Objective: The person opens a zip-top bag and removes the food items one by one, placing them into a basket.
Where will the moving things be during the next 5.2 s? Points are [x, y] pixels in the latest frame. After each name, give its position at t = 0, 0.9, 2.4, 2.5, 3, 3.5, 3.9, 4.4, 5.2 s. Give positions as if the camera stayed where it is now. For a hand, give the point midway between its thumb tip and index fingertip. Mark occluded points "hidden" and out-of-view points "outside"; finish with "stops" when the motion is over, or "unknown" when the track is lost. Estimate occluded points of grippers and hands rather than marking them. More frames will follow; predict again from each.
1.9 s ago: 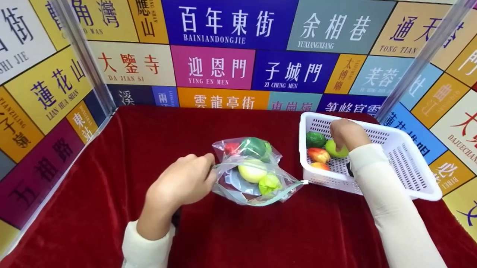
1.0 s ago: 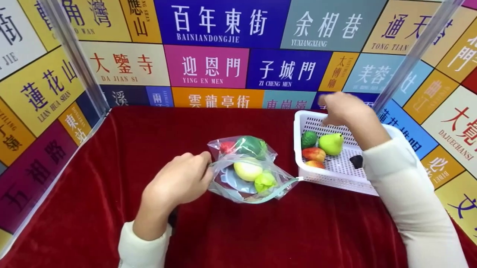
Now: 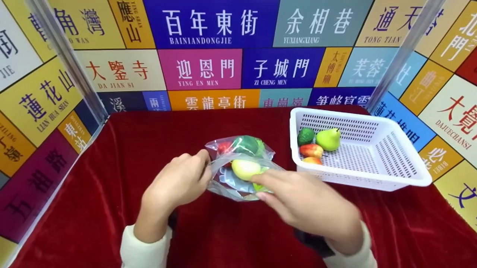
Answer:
pale yellow round pear: [246, 168] [238, 168] [236, 174] [236, 175] [237, 177] [240, 180] [247, 184] [257, 174] [326, 133]
right hand: [258, 186] [241, 171] [243, 171] [242, 170] [242, 173] [241, 177] [247, 183] [263, 172] [328, 132]

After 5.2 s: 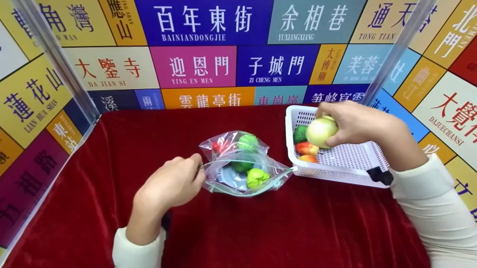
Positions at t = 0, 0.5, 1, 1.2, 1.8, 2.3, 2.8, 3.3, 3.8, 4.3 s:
pale yellow round pear: [322, 132] [335, 145] [330, 148] [326, 149] [322, 151] stops
right hand: [324, 130] [336, 139] [331, 142] [328, 143] [323, 144] [320, 132] [294, 120] [269, 172] [244, 183] [254, 175]

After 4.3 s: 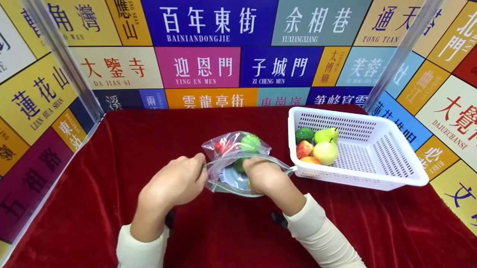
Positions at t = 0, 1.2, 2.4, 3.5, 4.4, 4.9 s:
light green chayote: hidden [244, 184] [266, 174] [325, 142] [334, 159] [331, 161]
right hand: [257, 175] [250, 179] [267, 176] [332, 138] [333, 157] [336, 157]

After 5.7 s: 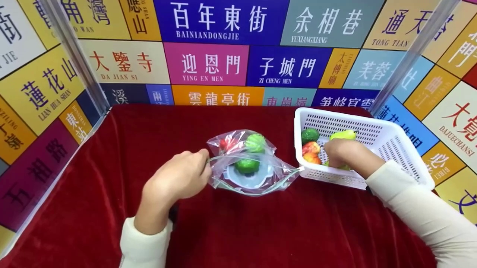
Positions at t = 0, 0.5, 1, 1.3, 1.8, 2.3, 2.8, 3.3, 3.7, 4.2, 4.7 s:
clear zip-top bag: [249, 164] [249, 164] [248, 162] [245, 162] [244, 157] [246, 156] [247, 155] [245, 154] [243, 154] [240, 154] [239, 157]
dark green lime: [247, 165] [247, 165] [247, 165] [247, 165] [247, 165] [243, 164] [244, 165] [245, 168] [247, 171] [260, 170] [272, 160]

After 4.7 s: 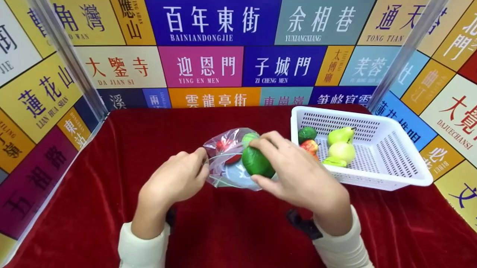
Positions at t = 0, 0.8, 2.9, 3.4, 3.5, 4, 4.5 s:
clear zip-top bag: [235, 158] [246, 161] stops
dark green lime: [258, 161] [312, 121] [366, 143] stops
right hand: [255, 157] [311, 118] [371, 134] unknown

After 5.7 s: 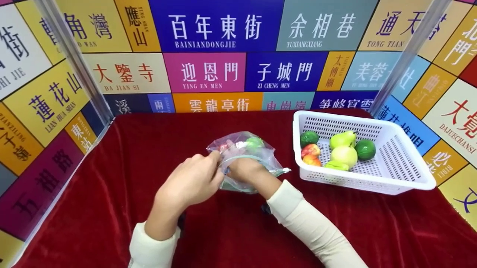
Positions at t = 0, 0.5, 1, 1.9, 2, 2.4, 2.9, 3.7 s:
clear zip-top bag: [245, 158] [243, 157] [243, 158] [239, 159] [239, 159] [235, 162] [236, 164] [244, 164]
red bell pepper: hidden hidden [232, 172] [242, 181] [244, 182] [252, 178] [264, 170] [325, 134]
left hand: [223, 167] [221, 167] [219, 166] [219, 166] [218, 166] [217, 166] [217, 166] [213, 166]

